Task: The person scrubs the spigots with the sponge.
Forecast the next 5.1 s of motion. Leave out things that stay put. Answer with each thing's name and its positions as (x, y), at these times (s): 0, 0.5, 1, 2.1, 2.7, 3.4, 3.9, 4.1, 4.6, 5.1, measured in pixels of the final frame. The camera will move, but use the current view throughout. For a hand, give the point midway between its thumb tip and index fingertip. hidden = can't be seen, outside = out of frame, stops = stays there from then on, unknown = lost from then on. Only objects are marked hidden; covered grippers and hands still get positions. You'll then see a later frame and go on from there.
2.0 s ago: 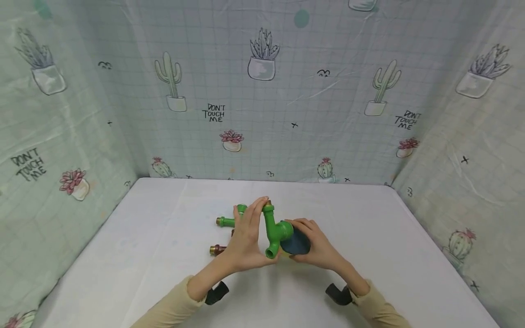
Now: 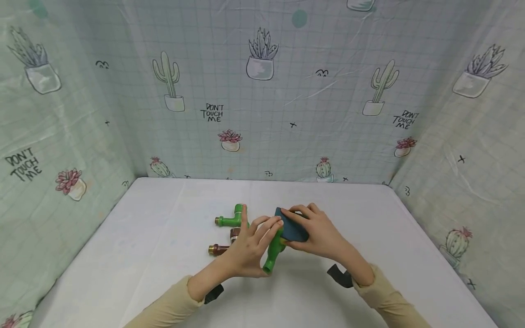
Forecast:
green spigot: (275, 247) (274, 240) (269, 231) (267, 227) (263, 232) (261, 255) (274, 247) (272, 246) (274, 244) (279, 246)
yellow and blue sponge: (291, 226) (294, 226) (298, 230) (301, 231) (311, 229) (321, 228) stops
left hand: (276, 251) (273, 245) (269, 227) (266, 222) (268, 231) (277, 246) (272, 246) (267, 243) (267, 241) (272, 241)
right hand: (282, 228) (288, 228) (297, 233) (300, 235) (310, 233) (320, 231) stops

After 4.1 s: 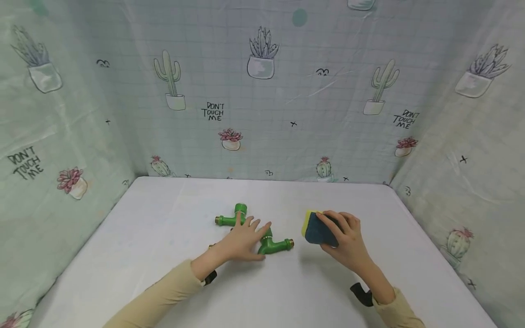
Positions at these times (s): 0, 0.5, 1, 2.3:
yellow and blue sponge: (319, 229) (324, 230) (322, 230) (331, 235)
left hand: (267, 242) (267, 240) (272, 240) (232, 248)

